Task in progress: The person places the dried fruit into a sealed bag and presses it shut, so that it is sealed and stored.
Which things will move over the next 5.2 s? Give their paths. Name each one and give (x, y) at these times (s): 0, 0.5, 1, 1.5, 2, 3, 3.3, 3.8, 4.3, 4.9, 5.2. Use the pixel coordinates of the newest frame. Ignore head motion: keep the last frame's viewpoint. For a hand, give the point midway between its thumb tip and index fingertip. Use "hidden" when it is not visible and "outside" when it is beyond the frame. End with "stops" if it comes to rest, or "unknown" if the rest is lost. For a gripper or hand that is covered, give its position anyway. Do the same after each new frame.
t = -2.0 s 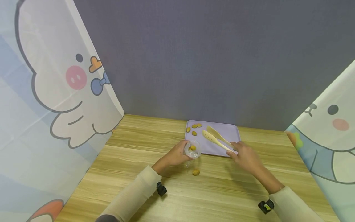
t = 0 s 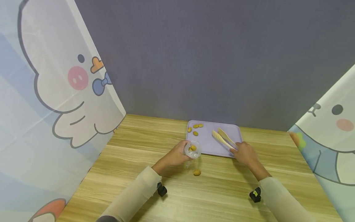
cream plastic tongs: (227, 141) (227, 141) (227, 141) (227, 141) (226, 140) (219, 146) (216, 148) (214, 149) (214, 147) (213, 138) (212, 137)
yellow dried fruit: (217, 134) (218, 134) (218, 133) (218, 132) (215, 131) (205, 137) (201, 138) (198, 141) (195, 150) stops
right hand: (235, 151) (236, 150) (236, 150) (237, 149) (235, 150) (230, 155) (227, 157) (225, 158) (224, 157) (223, 148) (220, 147)

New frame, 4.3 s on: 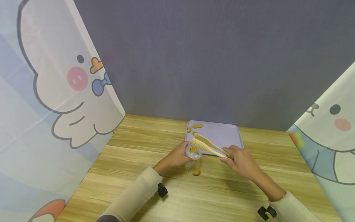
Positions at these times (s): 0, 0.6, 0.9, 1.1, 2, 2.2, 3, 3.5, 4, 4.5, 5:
cream plastic tongs: (213, 147) (212, 138) (211, 137) (210, 137) (206, 137) (205, 137) (206, 138) (207, 137) (210, 139) (210, 144) (211, 148)
right hand: (223, 157) (222, 148) (220, 147) (218, 147) (212, 145) (211, 145) (213, 146) (214, 146) (218, 147) (221, 153) (221, 158)

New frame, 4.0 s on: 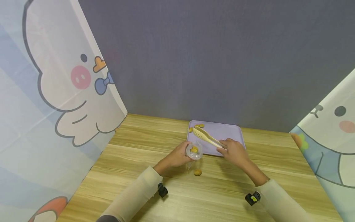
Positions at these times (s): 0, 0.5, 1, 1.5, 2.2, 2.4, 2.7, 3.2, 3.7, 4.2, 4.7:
cream plastic tongs: (211, 139) (211, 144) (213, 148) (213, 147) (211, 139) (208, 137) (207, 135) (205, 133) (202, 134) stops
yellow dried fruit: (197, 130) (197, 135) (197, 140) (198, 148) stops
right hand: (219, 148) (222, 153) (223, 158) (224, 157) (220, 148) (218, 146) (215, 143) (211, 142) (208, 143) stops

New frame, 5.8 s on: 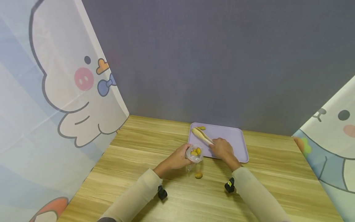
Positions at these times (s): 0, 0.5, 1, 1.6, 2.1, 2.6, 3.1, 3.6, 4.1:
cream plastic tongs: (205, 138) (205, 137) (202, 136) (204, 138) (207, 140) (208, 141) (210, 145) (213, 148) (213, 152)
yellow dried fruit: (194, 131) (193, 131) (193, 130) (195, 131) (196, 132) (196, 132) (196, 136) (198, 138) (197, 142)
right hand: (213, 148) (213, 148) (209, 146) (211, 148) (213, 149) (216, 150) (220, 154) (224, 157) (224, 160)

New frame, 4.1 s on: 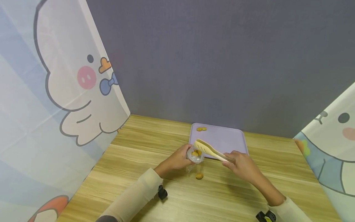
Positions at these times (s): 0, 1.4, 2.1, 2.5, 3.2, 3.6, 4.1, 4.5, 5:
cream plastic tongs: (215, 152) (218, 141) (215, 135) (214, 135) (213, 133) (211, 132) (211, 134) stops
yellow dried fruit: (199, 142) (197, 153) stops
right hand: (225, 161) (228, 152) (224, 145) (221, 144) stops

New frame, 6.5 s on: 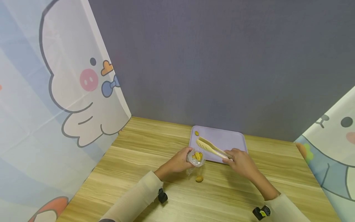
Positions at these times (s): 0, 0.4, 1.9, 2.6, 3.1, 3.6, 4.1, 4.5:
cream plastic tongs: (215, 150) (215, 154) (216, 147) (210, 139) (207, 138) stops
yellow dried fruit: (201, 141) (199, 145) (195, 155) stops
right hand: (225, 159) (224, 164) (227, 157) (218, 148) (215, 147) (213, 148) stops

